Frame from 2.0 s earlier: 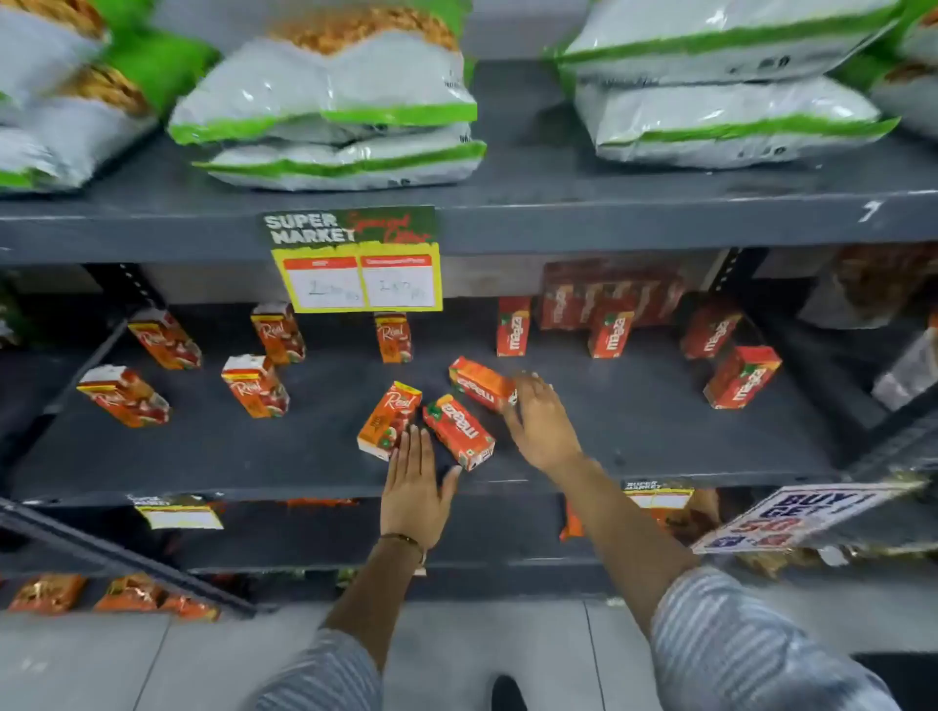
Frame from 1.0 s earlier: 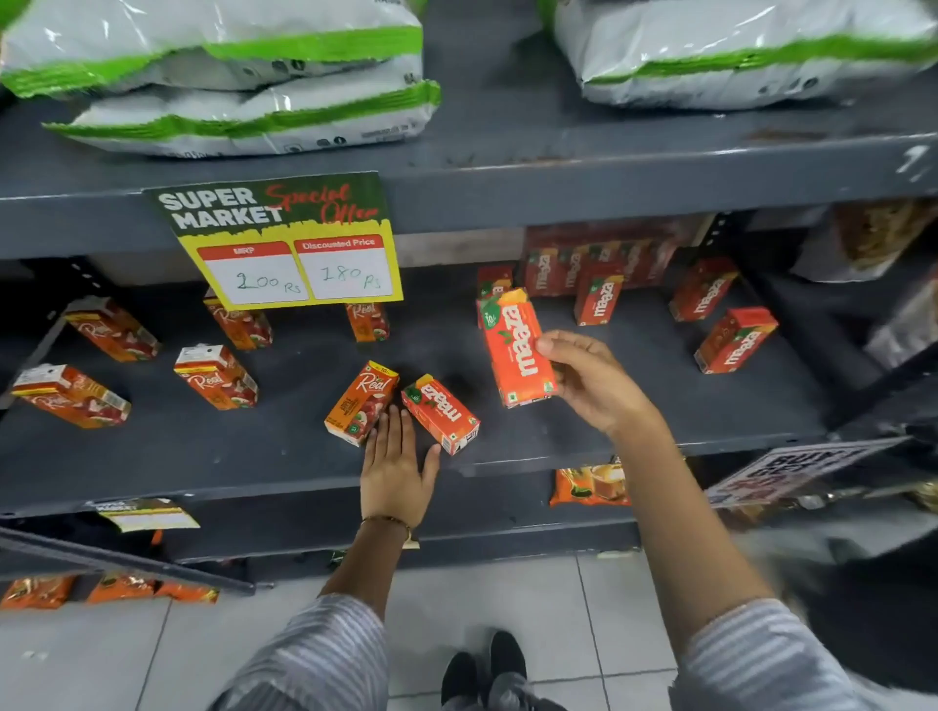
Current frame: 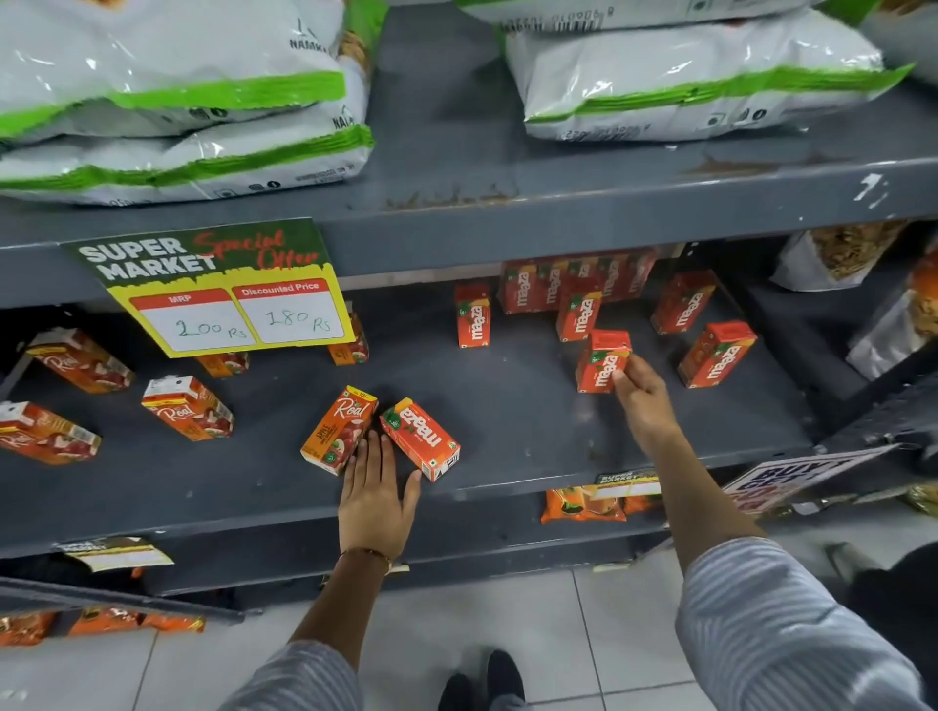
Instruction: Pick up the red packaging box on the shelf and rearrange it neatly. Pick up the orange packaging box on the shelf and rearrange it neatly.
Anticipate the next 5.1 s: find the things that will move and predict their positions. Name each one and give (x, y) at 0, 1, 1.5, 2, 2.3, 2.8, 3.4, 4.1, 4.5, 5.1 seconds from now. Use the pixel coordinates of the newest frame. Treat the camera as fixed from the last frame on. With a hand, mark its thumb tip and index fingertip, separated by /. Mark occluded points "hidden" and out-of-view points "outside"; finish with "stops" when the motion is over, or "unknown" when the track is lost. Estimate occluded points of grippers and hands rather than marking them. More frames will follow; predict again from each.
red Maaza juice carton: (421, 438) (408, 431) (420, 444) (437, 382) (456, 375) (494, 378) stops
orange Real juice carton: (340, 430) (340, 430) (340, 430) (340, 430) (340, 430) (340, 430) (340, 430) (300, 422) (260, 424) (270, 401)
left hand: (418, 463)/(384, 446) (408, 487)/(375, 445) (410, 486)/(376, 445) (408, 488)/(376, 448) (408, 491)/(376, 447) (409, 486)/(375, 443) (277, 529)/(279, 501) (222, 499)/(216, 467) (221, 498)/(217, 466) (210, 501)/(218, 464)
right hand: (614, 372)/(610, 356) (408, 462)/(436, 428) (426, 442)/(428, 441) (467, 406)/(437, 365) (472, 398)/(463, 367) (506, 404)/(509, 375) (382, 443)/(395, 449) (297, 440)/(326, 416) (267, 435)/(263, 423) (278, 421)/(272, 391)

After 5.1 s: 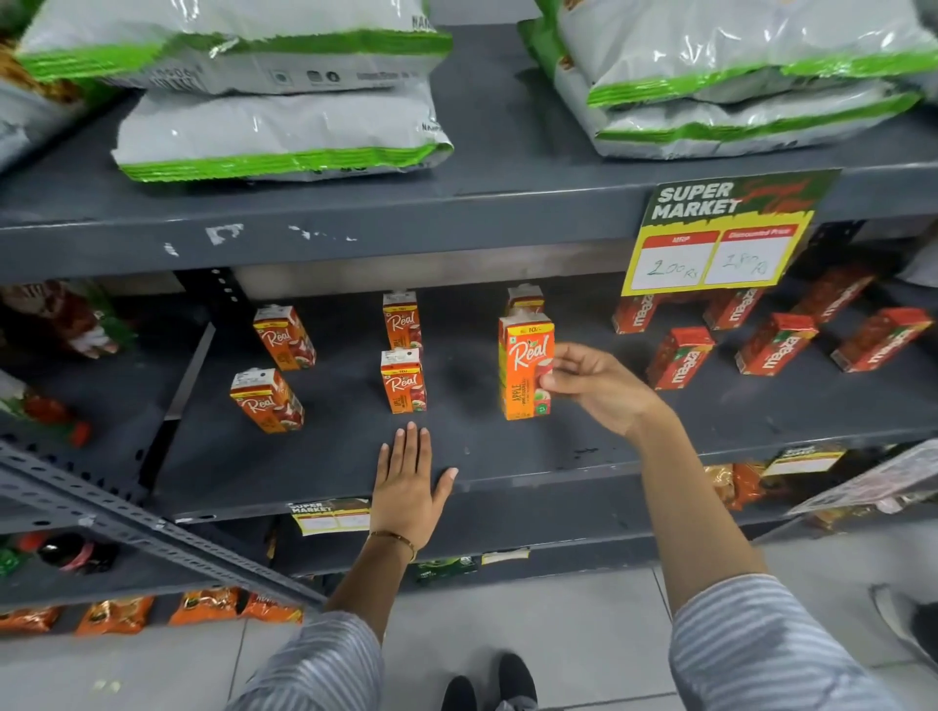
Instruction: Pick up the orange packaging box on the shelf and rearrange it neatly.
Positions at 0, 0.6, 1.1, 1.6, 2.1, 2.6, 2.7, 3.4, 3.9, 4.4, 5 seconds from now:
left hand: (454, 461)/(423, 434) (447, 455)/(400, 423) (440, 407)/(386, 401) (434, 402)/(388, 404) (433, 401)/(388, 402) (434, 401)/(388, 403) (434, 400)/(387, 402) (432, 402)/(386, 402) (415, 413)/(375, 401) (311, 422)/(243, 426) (303, 416)/(264, 422)
right hand: (540, 383)/(528, 357) (533, 401)/(545, 378) (511, 384)/(542, 378) (510, 389)/(539, 380) (509, 388)/(539, 381) (510, 388)/(538, 381) (510, 389)/(538, 380) stops

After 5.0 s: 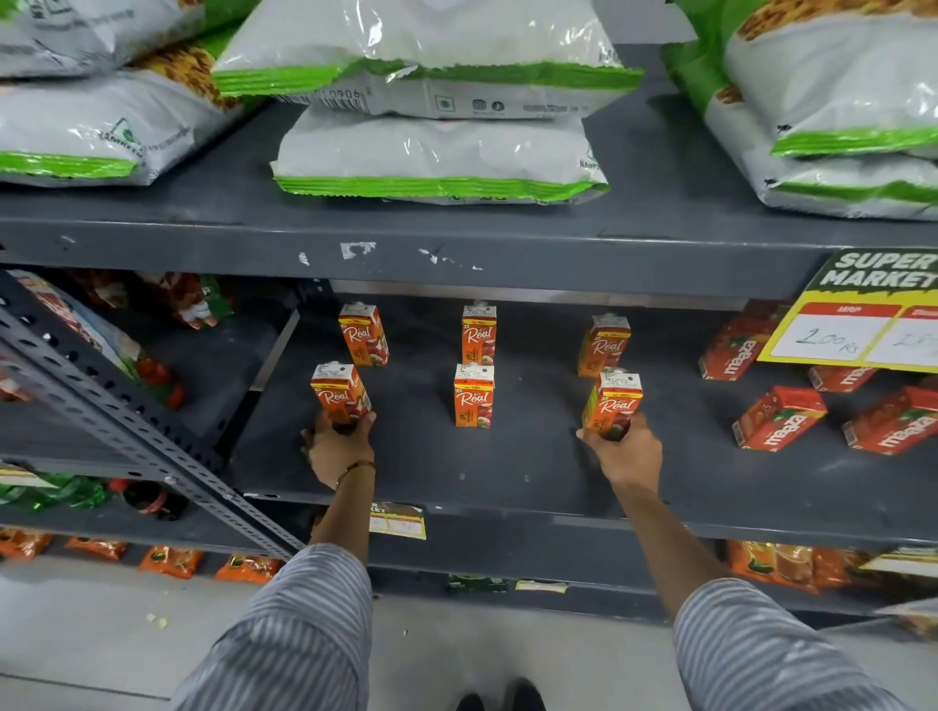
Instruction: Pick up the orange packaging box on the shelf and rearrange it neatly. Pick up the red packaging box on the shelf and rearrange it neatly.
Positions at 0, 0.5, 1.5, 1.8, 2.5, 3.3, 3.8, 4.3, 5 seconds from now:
red Maaza juice carton: (893, 421) (893, 421) (893, 421) (893, 421) (898, 419) (882, 412) (879, 411) (876, 411) (871, 411)
red Maaza juice carton: (780, 418) (780, 418) (780, 418) (780, 418) (784, 417) (771, 406) (767, 405) (762, 403) (756, 403)
left hand: (371, 414)/(334, 413) (370, 412)/(333, 411) (563, 487)/(524, 447) (746, 490)/(694, 445) (801, 444)/(747, 440) (792, 427)/(740, 427) (790, 426)/(737, 426) stops
right hand: (577, 428)/(614, 416) (580, 429)/(614, 420) (704, 491)/(722, 475) (865, 511)/(881, 500) (866, 431)/(891, 434) (859, 430)/(883, 427) stops

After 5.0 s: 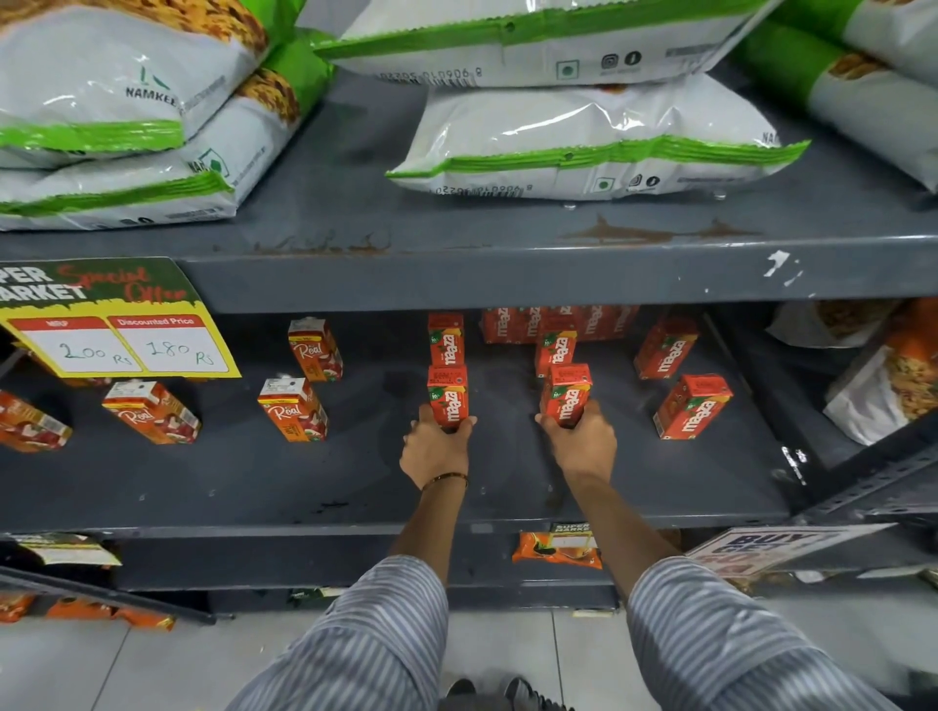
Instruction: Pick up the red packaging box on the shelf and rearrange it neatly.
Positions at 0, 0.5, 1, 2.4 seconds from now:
left hand: (475, 416)/(435, 417) (473, 430)/(423, 410) (459, 444)/(407, 419) (459, 445)/(408, 420)
right hand: (538, 413)/(571, 409) (541, 423)/(573, 409) (657, 455)/(687, 461) (661, 419)/(688, 416)

